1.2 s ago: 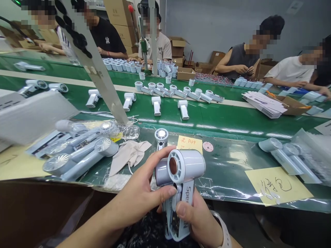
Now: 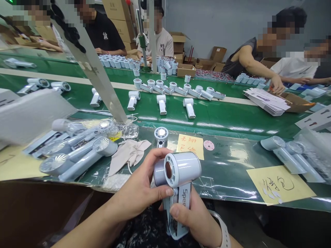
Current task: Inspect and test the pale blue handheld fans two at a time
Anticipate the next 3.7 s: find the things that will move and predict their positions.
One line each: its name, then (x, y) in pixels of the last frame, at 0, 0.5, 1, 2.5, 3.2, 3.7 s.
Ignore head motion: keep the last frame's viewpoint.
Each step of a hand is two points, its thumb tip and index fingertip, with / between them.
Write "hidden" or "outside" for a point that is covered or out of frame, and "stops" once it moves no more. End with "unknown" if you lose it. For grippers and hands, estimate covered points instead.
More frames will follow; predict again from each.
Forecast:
pale blue handheld fan: (182, 189) (182, 189) (182, 189) (182, 182) (190, 197) hidden
pale blue handheld fan: (163, 185) (164, 185) (164, 185) (166, 169) (167, 201) hidden
left hand: (178, 189)/(172, 156) (175, 185)/(172, 154) (179, 187)/(173, 155) (167, 180)/(176, 185) (163, 193)/(167, 173) (162, 171)/(167, 155)
right hand: (172, 207)/(167, 187) (173, 206)/(168, 182) (174, 206)/(169, 189) (173, 194)/(171, 172) (197, 224)/(150, 202) unknown

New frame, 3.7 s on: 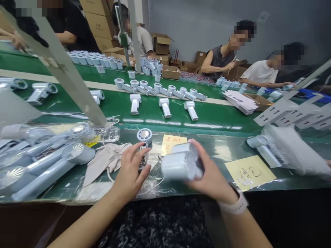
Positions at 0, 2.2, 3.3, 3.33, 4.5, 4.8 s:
pale blue handheld fan: (165, 107) hidden (95, 160) (95, 161) (120, 173) (113, 155)
pale blue handheld fan: (191, 110) hidden (121, 144) (121, 145) (139, 151) (168, 158)
white charging cable: (155, 186) (139, 199) (122, 224) (130, 218) (153, 188) (153, 188)

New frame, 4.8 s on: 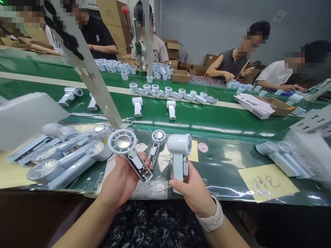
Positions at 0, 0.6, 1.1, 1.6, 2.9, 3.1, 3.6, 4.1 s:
pale blue handheld fan: (130, 154) (146, 168) (143, 168) (142, 167) (154, 173) (149, 174) (147, 173) (159, 180)
pale blue handheld fan: (179, 160) (178, 166) (176, 167) (175, 171) (176, 178) (176, 178) (180, 184) (186, 179)
left hand: (127, 155)/(141, 145) (154, 182)/(158, 163) (151, 179)/(156, 164) (149, 172)/(152, 166) (149, 170)/(152, 163) (151, 180)/(156, 165) (145, 164)/(154, 169) (155, 185)/(160, 162)
right hand: (169, 181)/(172, 161) (175, 177)/(172, 162) (173, 176)/(170, 161) (173, 176)/(169, 163) (184, 165)/(172, 165) (184, 167)/(172, 171) (186, 167)/(169, 184) (194, 162)/(184, 157)

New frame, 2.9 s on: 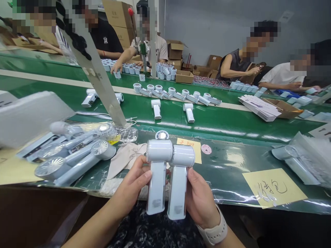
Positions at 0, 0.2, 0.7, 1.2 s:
pale blue handheld fan: (158, 174) (153, 174) (151, 173) (163, 180)
pale blue handheld fan: (180, 179) (180, 179) (184, 186) (190, 180)
left hand: (154, 170)/(156, 163) (156, 180)/(160, 166) (150, 164)/(158, 169) (160, 185)/(164, 162)
right hand: (188, 166)/(176, 165) (189, 168)/(176, 171) (190, 168)/(173, 185) (199, 163)/(188, 157)

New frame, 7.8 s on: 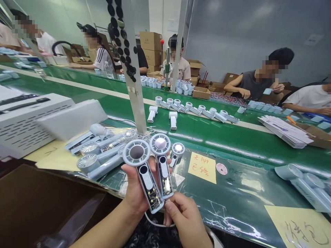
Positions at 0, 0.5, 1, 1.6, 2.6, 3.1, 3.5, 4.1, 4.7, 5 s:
pale blue handheld fan: (143, 172) (149, 174) (160, 174) (170, 175) (170, 178) (170, 175) (138, 157) (175, 189) (173, 182) (172, 182)
pale blue handheld fan: (163, 163) (167, 164) (195, 178) (199, 182) (199, 186) (199, 186) (221, 190) (200, 197) (202, 191) (200, 191)
white charging cable: (155, 224) (163, 230) hidden hidden hidden hidden (177, 201) hidden hidden hidden
left hand: (125, 165)/(153, 172) (136, 170)/(161, 170) (166, 177)/(169, 167) (179, 190)/(180, 181) (179, 184)/(177, 179) (179, 182)/(179, 181) (152, 164)/(146, 161) (173, 184)/(177, 174) (183, 194)/(185, 182) (179, 182)/(184, 179)
right hand: (164, 199)/(165, 217) (173, 195)/(171, 211) (190, 196)/(188, 173) (195, 191)/(191, 180) (199, 188)/(191, 184) (198, 188)/(189, 183) (202, 199)/(206, 194) (209, 189)/(189, 185) (210, 185)/(198, 181) (209, 179)/(195, 183)

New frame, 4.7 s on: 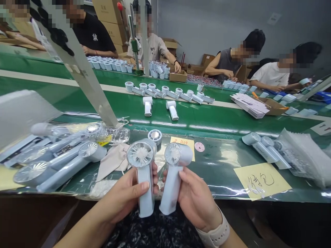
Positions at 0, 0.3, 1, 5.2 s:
pale blue handheld fan: (143, 175) (143, 175) (154, 175) hidden
pale blue handheld fan: (174, 176) (173, 176) (182, 176) (202, 157)
left hand: (150, 185)/(157, 172) (147, 174)/(156, 169) (153, 173)/(160, 163) (117, 128)/(100, 111)
right hand: (181, 168)/(171, 167) (180, 163)/(169, 169) (187, 164)/(178, 166) (206, 157)/(206, 155)

